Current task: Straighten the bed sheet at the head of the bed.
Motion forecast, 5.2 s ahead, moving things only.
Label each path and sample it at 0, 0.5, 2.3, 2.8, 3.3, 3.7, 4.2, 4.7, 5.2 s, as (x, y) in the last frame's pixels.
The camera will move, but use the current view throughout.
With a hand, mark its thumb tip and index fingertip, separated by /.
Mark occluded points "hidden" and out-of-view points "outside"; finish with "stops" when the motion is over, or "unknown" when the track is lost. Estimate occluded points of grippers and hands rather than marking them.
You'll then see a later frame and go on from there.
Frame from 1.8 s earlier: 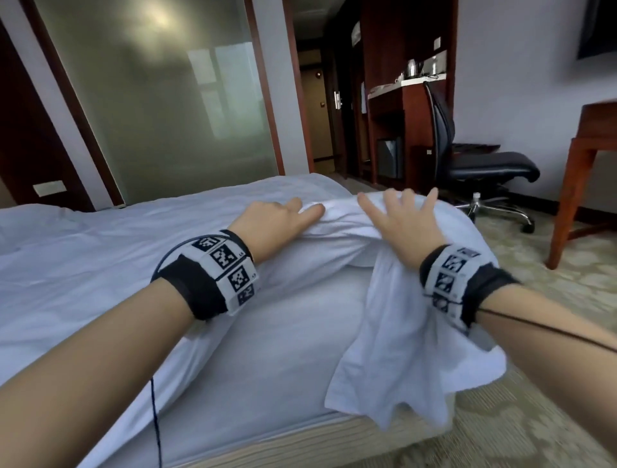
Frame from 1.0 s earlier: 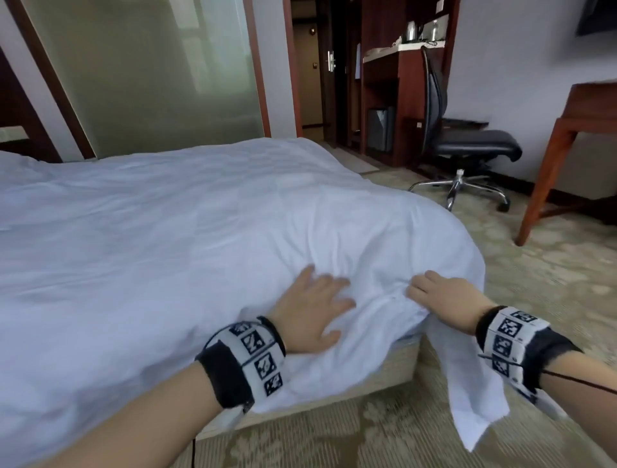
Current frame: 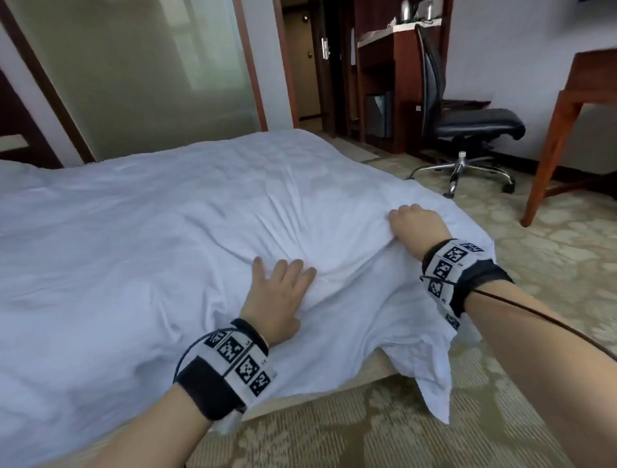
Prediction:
white duvet: (183, 241) (177, 243) (318, 269) (349, 278) (348, 278) (348, 285) (325, 282) (344, 275) (357, 266)
left hand: (295, 308)/(305, 264) (234, 316)/(243, 311) (422, 392)/(398, 382) unknown
right hand: (406, 220)/(397, 211) (426, 274)/(410, 256) (436, 337)/(437, 330) (469, 375)/(468, 366) (501, 318)/(490, 313) (524, 342)/(489, 338) (463, 329)/(458, 312) (470, 333)/(471, 317) (460, 317)/(457, 293)

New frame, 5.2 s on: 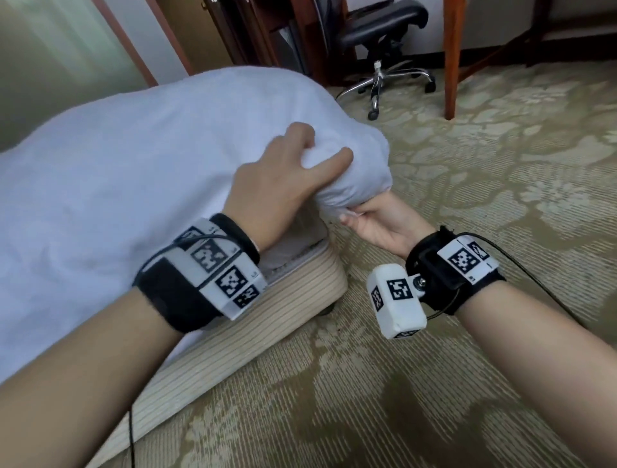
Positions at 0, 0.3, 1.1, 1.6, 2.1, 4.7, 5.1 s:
white duvet: (145, 183) (140, 205) (135, 213) (148, 232) (168, 231) (154, 216) (156, 211)
left hand: (336, 180)/(335, 163) (279, 245)/(295, 236) (305, 284)/(340, 242) (330, 321)/(337, 320) (336, 336)/(341, 345) (319, 251)/(323, 253) (289, 247)/(295, 246)
right hand: (340, 214)/(326, 185) (325, 248)/(315, 243) (345, 223)/(358, 203) (341, 224)/(339, 216) (368, 240)/(359, 242) (334, 224)/(322, 222) unknown

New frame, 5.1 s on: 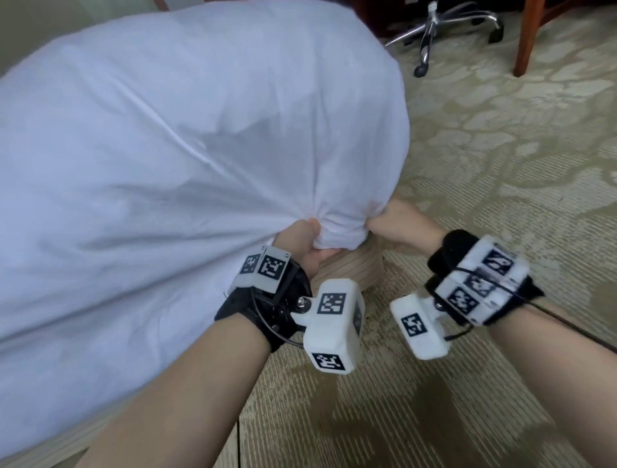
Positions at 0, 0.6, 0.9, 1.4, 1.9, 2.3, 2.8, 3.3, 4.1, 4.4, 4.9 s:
white duvet: (174, 174) (164, 173) (168, 179) (163, 183) (179, 193) (187, 187) stops
left hand: (321, 226)/(327, 225) (332, 222)/(339, 223) (340, 235)/(370, 244) (359, 224)/(391, 237) (387, 295)/(408, 318) (400, 331)/(413, 345) (401, 325)/(412, 337) (408, 301)/(413, 306) unknown

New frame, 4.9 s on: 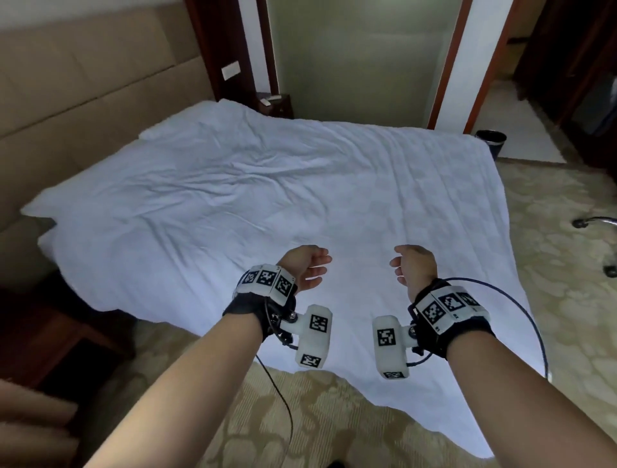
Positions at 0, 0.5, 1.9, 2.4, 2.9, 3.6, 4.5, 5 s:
white duvet: (299, 212) (299, 212) (299, 212) (299, 212) (299, 212) (110, 184) (111, 166) (119, 164)
left hand: (320, 253)/(327, 254) (217, 281)/(222, 280) outside outside (1, 215)/(6, 216) (60, 231)/(65, 236) (53, 246)/(59, 243) (51, 247)/(61, 242)
right hand: (401, 253)/(393, 248) (297, 254)/(292, 253) (52, 219)/(42, 220) (39, 194)/(40, 198) (51, 195)/(56, 194) (68, 215)/(73, 213) (69, 197)/(62, 192) (102, 192)/(88, 193)

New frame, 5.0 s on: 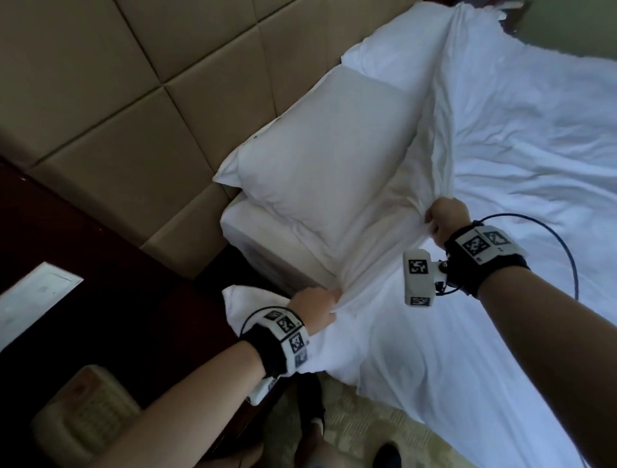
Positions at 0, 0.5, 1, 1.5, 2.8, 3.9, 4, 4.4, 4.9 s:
white duvet: (530, 183) (583, 240) (574, 225) (574, 225) outside outside stops
left hand: (335, 310)/(337, 294) (407, 401)/(411, 395) (366, 298)/(371, 298) (413, 184)/(416, 190) (539, 24)/(531, 25) (582, 175)/(585, 186) (612, 193)/(613, 205) outside outside
right hand: (427, 217)/(402, 214) (501, 306)/(511, 307) (504, 285)/(500, 287) (528, 206)/(534, 202) (522, 123)/(516, 112) outside/(612, 229) outside outside outside

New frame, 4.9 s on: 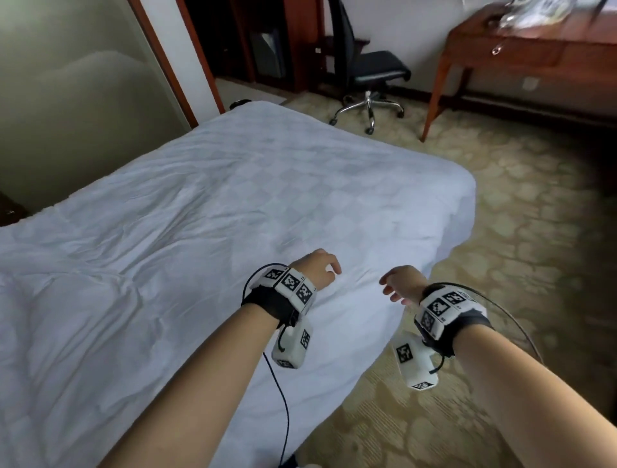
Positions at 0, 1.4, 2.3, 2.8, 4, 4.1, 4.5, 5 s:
left hand: (329, 272)/(338, 274) (406, 197)/(411, 194) (533, 157)/(539, 154) (518, 121)/(527, 115) (467, 61)/(472, 57) (461, 64)/(467, 58) (436, 68)/(441, 63) (383, 70)/(386, 62)
right hand: (392, 279)/(378, 284) (488, 224)/(482, 220) (593, 184)/(586, 175) (587, 127)/(582, 121) (496, 64)/(495, 59) (493, 62)/(492, 58) (466, 56)/(465, 54) (404, 52)/(404, 50)

